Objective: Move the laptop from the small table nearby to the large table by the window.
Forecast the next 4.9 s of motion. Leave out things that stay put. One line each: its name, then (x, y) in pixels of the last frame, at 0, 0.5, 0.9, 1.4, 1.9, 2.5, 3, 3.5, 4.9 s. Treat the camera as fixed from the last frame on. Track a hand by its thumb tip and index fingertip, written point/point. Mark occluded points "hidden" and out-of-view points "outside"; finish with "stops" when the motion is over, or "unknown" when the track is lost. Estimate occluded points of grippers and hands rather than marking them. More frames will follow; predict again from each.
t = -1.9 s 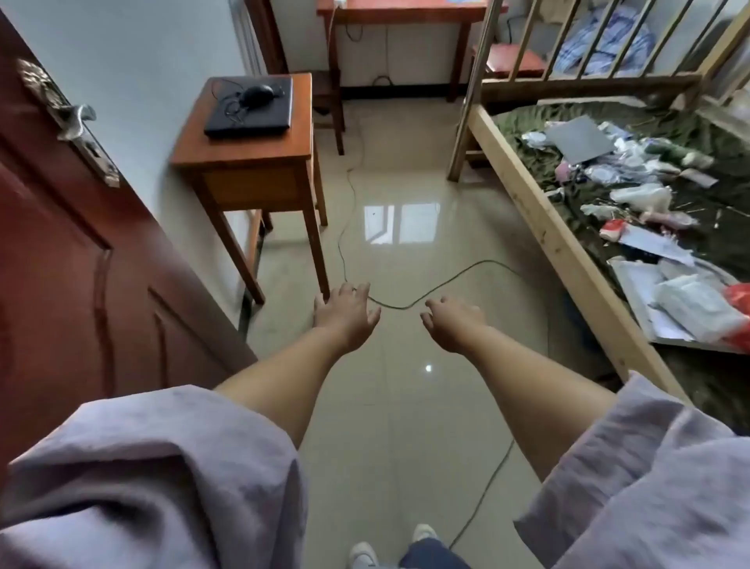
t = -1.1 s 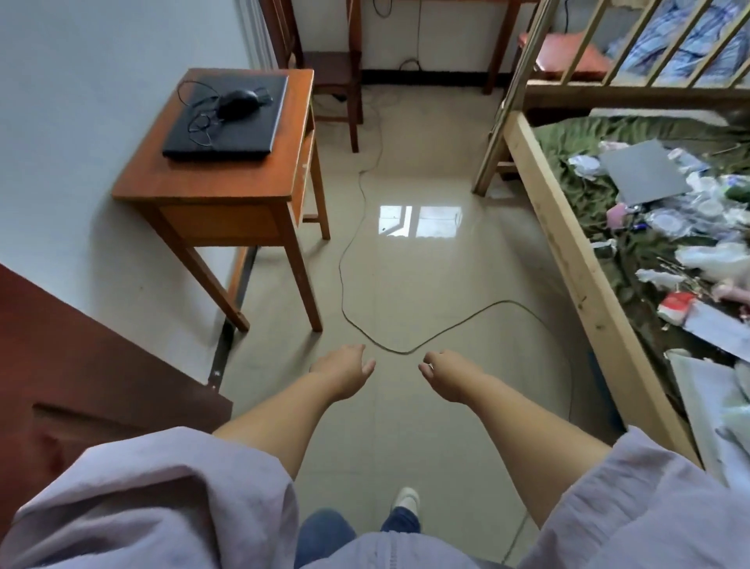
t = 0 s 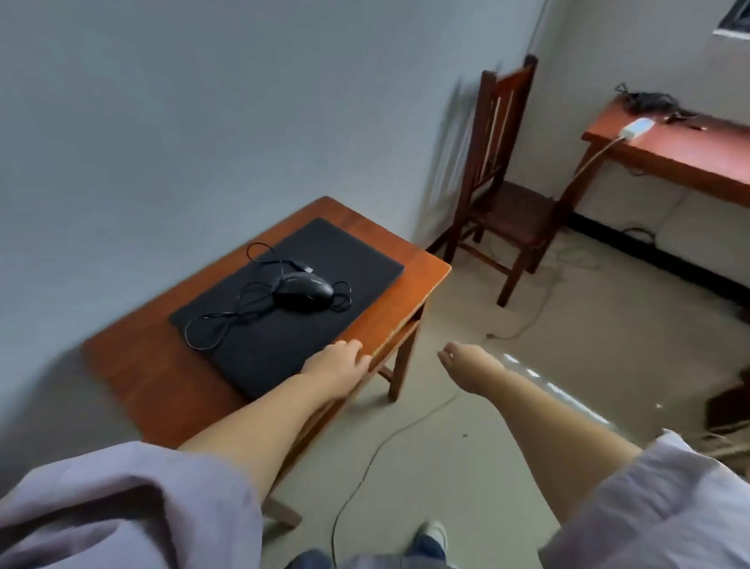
black laptop: (287, 305) (287, 305) (301, 307) (312, 300) (449, 252) (676, 278) outside outside outside
black wired mouse: (302, 290) (302, 290) (302, 290) (302, 290) (457, 237) (691, 268) outside outside outside
left hand: (367, 351)/(359, 349) (243, 327)/(242, 343) (212, 329)/(197, 339) (208, 318)/(215, 348) (369, 222)/(352, 242) (610, 219)/(579, 232) (701, 192)/(669, 204) outside/(720, 176) (737, 138)/(714, 148)
right hand: (444, 350)/(448, 359) (385, 267)/(381, 271) (353, 246)/(361, 245) (357, 226)/(371, 249) (529, 217)/(524, 243) outside outside outside outside

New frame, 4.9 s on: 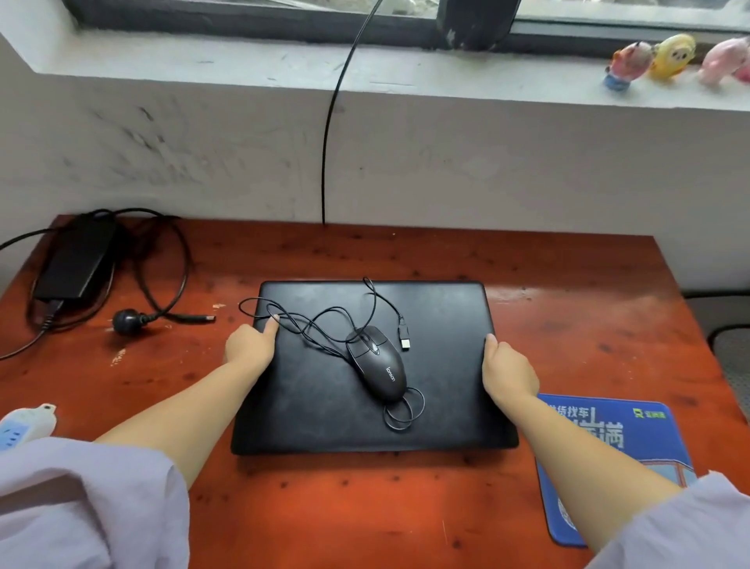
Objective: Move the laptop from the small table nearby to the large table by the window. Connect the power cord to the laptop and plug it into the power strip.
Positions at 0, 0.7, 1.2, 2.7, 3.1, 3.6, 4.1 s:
black laptop: (375, 366) (381, 366) (363, 366) (341, 346) (340, 347) (340, 349) (346, 352)
black power cord with adapter: (82, 260) (82, 260) (74, 262) (68, 257) (66, 255) (75, 259) (73, 261)
left hand: (273, 314)/(252, 340) (263, 358)/(249, 347) (195, 327)/(205, 313) (243, 281)/(251, 276) (252, 278)/(261, 275) (257, 296)/(260, 293) (250, 302)/(257, 292)
right hand: (492, 334)/(497, 356) (488, 330)/(502, 337) (320, 259)/(327, 256) (280, 247)/(298, 268) (279, 248)/(295, 272) (275, 268)/(289, 288) (283, 277)/(282, 278)

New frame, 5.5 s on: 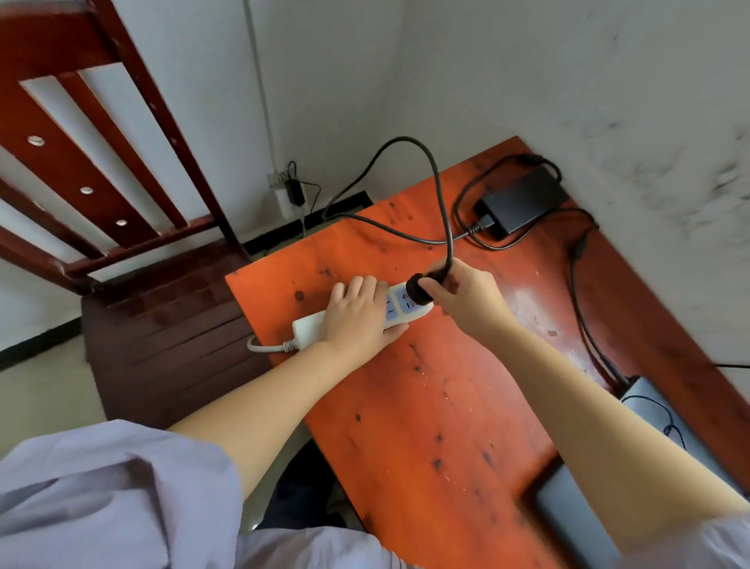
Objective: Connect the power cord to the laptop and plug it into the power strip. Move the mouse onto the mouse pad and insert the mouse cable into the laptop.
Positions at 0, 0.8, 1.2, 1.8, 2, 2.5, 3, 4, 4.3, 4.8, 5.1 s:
black power cord with adapter: (519, 202) (518, 207) (519, 209) (522, 207) (526, 208) (630, 374) stops
left hand: (403, 320)/(376, 288) (403, 315)/(375, 285) (402, 317)/(376, 286) (403, 315)/(379, 281) (403, 315)/(380, 284) (415, 372)/(420, 348) (654, 470)/(726, 485) outside outside outside outside
right hand: (425, 278)/(426, 279) (409, 276)/(427, 280) (407, 272)/(422, 281) (407, 290)/(420, 292) (406, 288)/(420, 290) (572, 403)/(560, 382) (676, 559)/(728, 561) outside outside outside outside

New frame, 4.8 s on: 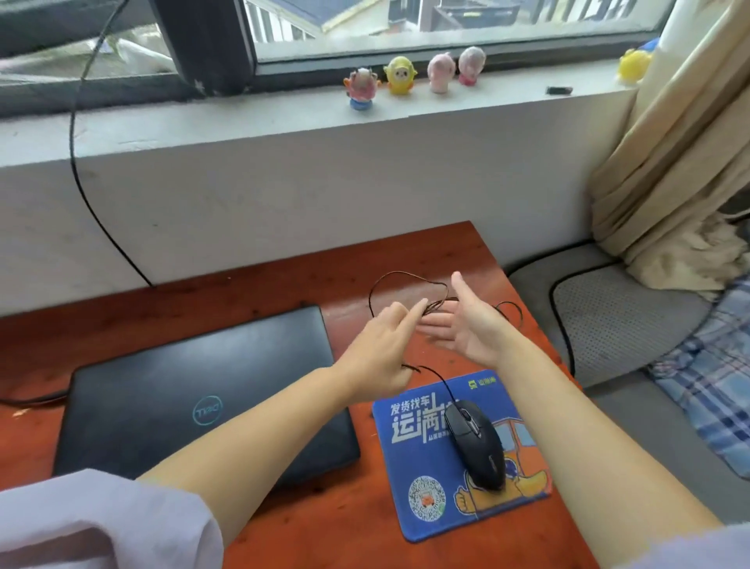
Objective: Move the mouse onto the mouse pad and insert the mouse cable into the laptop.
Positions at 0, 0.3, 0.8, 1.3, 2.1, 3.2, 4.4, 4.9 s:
black laptop: (207, 411) (207, 411) (207, 411) (207, 411) (217, 415) (226, 410) (226, 417) (225, 416)
left hand: (400, 361)/(420, 297) (394, 391)/(411, 325) (362, 237)/(361, 239) (369, 270)/(383, 261) (321, 309)/(317, 304) (305, 282)/(293, 297) stops
right hand: (449, 275)/(420, 305) (436, 255)/(419, 256) (453, 268)/(438, 271) (450, 265)/(445, 259) (390, 258)/(380, 263) (338, 299)/(324, 299) (331, 312)/(322, 306) (330, 312)/(320, 303)

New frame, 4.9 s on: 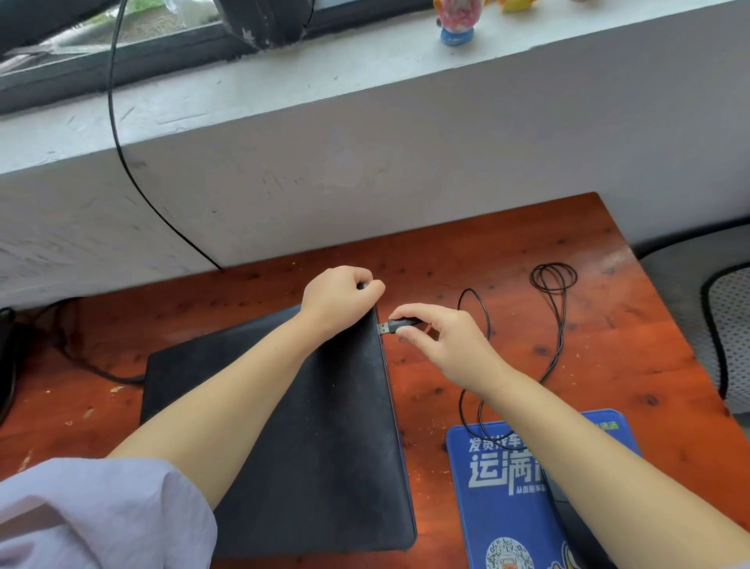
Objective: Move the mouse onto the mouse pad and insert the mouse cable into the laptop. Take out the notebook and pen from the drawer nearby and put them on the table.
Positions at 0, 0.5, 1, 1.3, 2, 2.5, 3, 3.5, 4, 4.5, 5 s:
black laptop: (281, 436) (283, 438) (287, 426) (284, 424) (306, 414) stops
black wired mouse: (568, 516) (568, 516) (568, 516) (568, 516) (565, 487) (564, 446) stops
left hand: (374, 283)/(359, 301) (375, 287)/(361, 305) (386, 301)/(377, 314) (392, 304)/(381, 307) (402, 418)/(406, 395) outside outside outside outside outside outside
right hand: (399, 328)/(388, 315) (394, 333)/(383, 319) (402, 335)/(398, 324) (404, 339)/(400, 329) (516, 468)/(520, 436) outside outside outside outside outside outside

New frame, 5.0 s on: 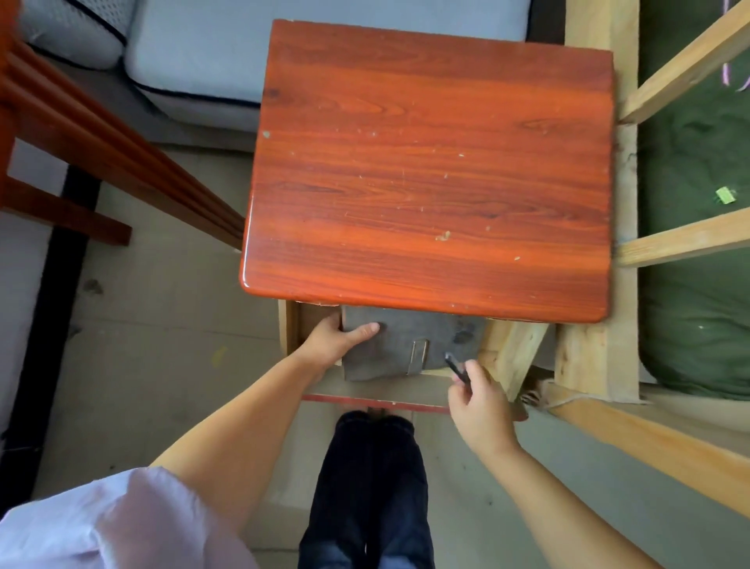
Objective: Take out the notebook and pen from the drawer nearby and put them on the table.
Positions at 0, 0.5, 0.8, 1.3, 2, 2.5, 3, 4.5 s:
wooden drawer with red front: (410, 358) (410, 358) (406, 360) (422, 352) (424, 320) hidden hidden hidden
gray ring-bound notebook: (410, 340) (386, 462) (393, 491) (419, 434) (417, 437) (308, 531) hidden outside
pen with black cap: (461, 373) (520, 453) (459, 440) (465, 410) (493, 372) (549, 372) hidden outside
left hand: (378, 326)/(368, 315) (352, 449)/(346, 444) (361, 475)/(375, 461) (380, 413)/(395, 402) (410, 421)/(406, 403) (196, 501)/(222, 448) unknown
right hand: (457, 382)/(457, 382) (508, 438)/(492, 441) (466, 438)/(467, 412) (496, 408)/(484, 388) (517, 359)/(506, 327) (547, 300)/(530, 279) unknown

